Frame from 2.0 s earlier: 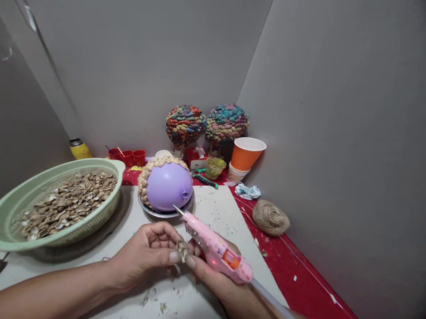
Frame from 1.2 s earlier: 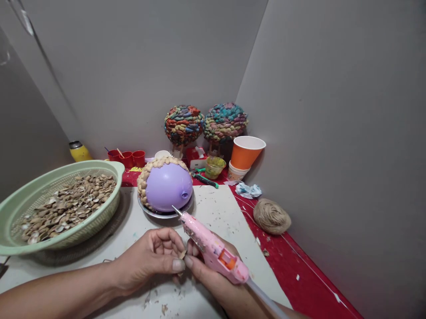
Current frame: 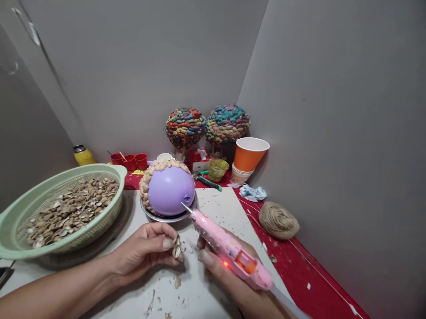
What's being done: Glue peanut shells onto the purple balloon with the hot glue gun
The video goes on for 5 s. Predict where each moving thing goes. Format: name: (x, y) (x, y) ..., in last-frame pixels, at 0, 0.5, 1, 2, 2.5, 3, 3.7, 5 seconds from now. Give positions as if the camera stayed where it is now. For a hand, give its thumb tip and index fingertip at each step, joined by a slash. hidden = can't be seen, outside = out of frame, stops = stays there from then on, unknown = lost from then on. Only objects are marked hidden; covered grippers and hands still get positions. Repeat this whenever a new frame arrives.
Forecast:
pink hot glue gun: (232, 253) (225, 260) (216, 265) stops
peanut shell: (177, 247) (169, 232) (170, 236) (170, 237) (171, 238) (171, 239) (170, 237) (169, 232)
left hand: (176, 244)/(177, 241) (165, 229)/(168, 226) (167, 231)/(169, 229) (167, 232)/(169, 230) (168, 234)/(170, 231) (167, 234)/(171, 232) (167, 234)/(170, 230) (164, 230)/(167, 225)
right hand: (198, 254)/(197, 240) (204, 267)/(218, 269) (202, 268)/(219, 272) (202, 265)/(217, 270) (207, 260)/(219, 271) (207, 260)/(218, 267) (209, 258)/(221, 269) (210, 254)/(220, 270)

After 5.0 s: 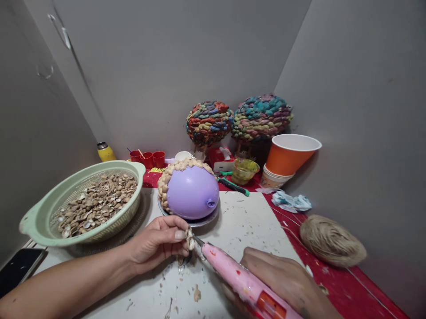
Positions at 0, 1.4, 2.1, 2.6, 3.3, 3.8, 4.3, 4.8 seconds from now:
peanut shell: (190, 239) (188, 234) (188, 232) (188, 232) (194, 248) (194, 246) (193, 243) (192, 240)
left hand: (185, 236)/(187, 231) (183, 231)/(184, 226) (183, 230)/(185, 225) (184, 230)/(185, 226) (190, 244)/(191, 239) (189, 242)/(191, 236) stops
right hand: (240, 273)/(254, 294) (241, 282)/(256, 296) (241, 281)/(231, 286) (236, 287)/(242, 297) (239, 275)/(254, 298) (241, 278)/(256, 298) (241, 281)/(252, 300) (243, 287)/(254, 302)

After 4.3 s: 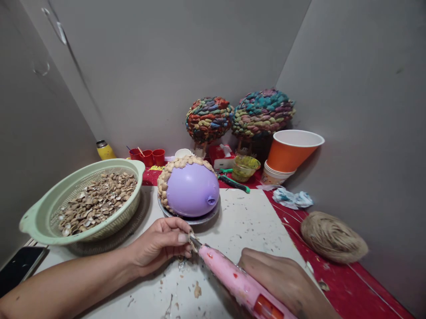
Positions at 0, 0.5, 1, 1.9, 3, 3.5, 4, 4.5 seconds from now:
peanut shell: (192, 241) (192, 238) (191, 235) (191, 231) (189, 226) stops
left hand: (189, 239)/(190, 233) (189, 238)/(190, 231) (188, 235)/(189, 230) (187, 230)/(186, 225) (184, 225)/(183, 220) stops
right hand: (241, 278)/(253, 297) (243, 284)/(254, 299) (243, 281)/(255, 298) (243, 277)/(250, 295) (246, 278)/(254, 293) (236, 267)/(241, 278) (239, 270)/(252, 290) (239, 276)/(260, 294)

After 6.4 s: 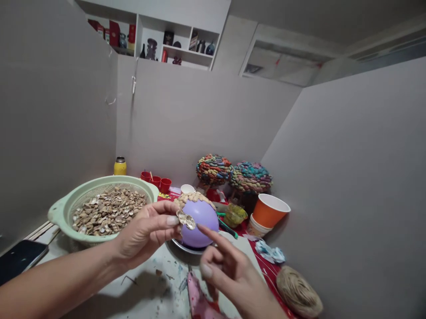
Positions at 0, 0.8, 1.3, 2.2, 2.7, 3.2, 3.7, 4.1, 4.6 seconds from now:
peanut shell: (186, 220) (132, 157) (150, 170) (175, 199) (178, 204) (185, 208) (192, 210) stops
left hand: (179, 222)/(179, 213) (128, 163)/(123, 155) (144, 173)/(143, 166) (172, 199)/(170, 194) (178, 203)/(175, 199) (181, 213)/(185, 207) (185, 222)/(196, 217) (189, 222)/(198, 217) (189, 218)/(196, 212)

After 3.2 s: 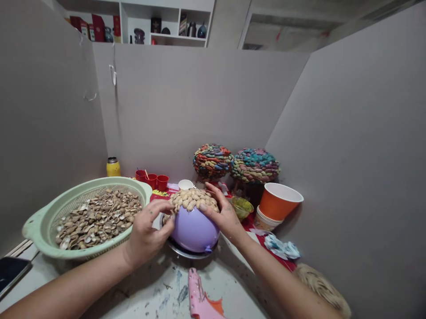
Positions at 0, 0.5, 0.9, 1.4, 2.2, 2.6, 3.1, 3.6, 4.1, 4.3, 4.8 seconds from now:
peanut shell: (175, 211) (184, 212) (185, 211) (185, 213) (185, 215) (185, 215) (177, 216) (178, 216) (175, 215) (172, 215) (176, 216)
purple balloon partly covered in shells: (193, 222) (196, 221) (198, 220) (199, 220) (194, 219) (178, 220) (163, 221) (160, 220) (159, 219) (159, 218) (162, 216)
left hand: (171, 217)/(174, 210) (178, 226)/(190, 220) (181, 226)/(192, 219) (181, 221)/(188, 215) (168, 204)/(174, 197) (176, 207)/(179, 193) (178, 210)/(180, 196) (179, 213)/(181, 196) (180, 214)/(181, 197) (180, 213)/(181, 197) (178, 197)/(181, 189)
right hand: (200, 205)/(205, 184) (200, 206)/(205, 184) (200, 206)/(204, 184) (200, 206)/(205, 184) (202, 208)/(206, 184) (205, 208)/(209, 185) (187, 220)/(183, 216) (187, 221)/(189, 224) (186, 220)/(187, 222) (188, 222)/(187, 222) (200, 229)/(194, 224)

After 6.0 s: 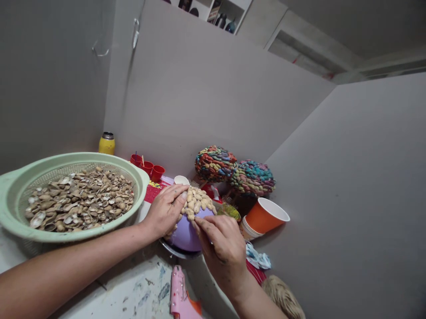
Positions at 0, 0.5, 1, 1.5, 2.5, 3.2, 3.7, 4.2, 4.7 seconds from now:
left hand: (185, 194)/(191, 188) (187, 195)/(193, 190) (193, 205)/(193, 192) (193, 215)/(192, 191) (190, 201)/(194, 191) (190, 199)/(194, 191) (190, 201)/(194, 191) (190, 201)/(195, 191) (188, 196)/(190, 186)
right hand: (199, 223)/(194, 222) (202, 228)/(196, 221) (205, 229)/(197, 223) (208, 229)/(201, 221) (203, 237)/(195, 225) (198, 239)/(192, 225) (197, 240)/(193, 219) (195, 238)/(190, 217) (222, 256)/(210, 243)

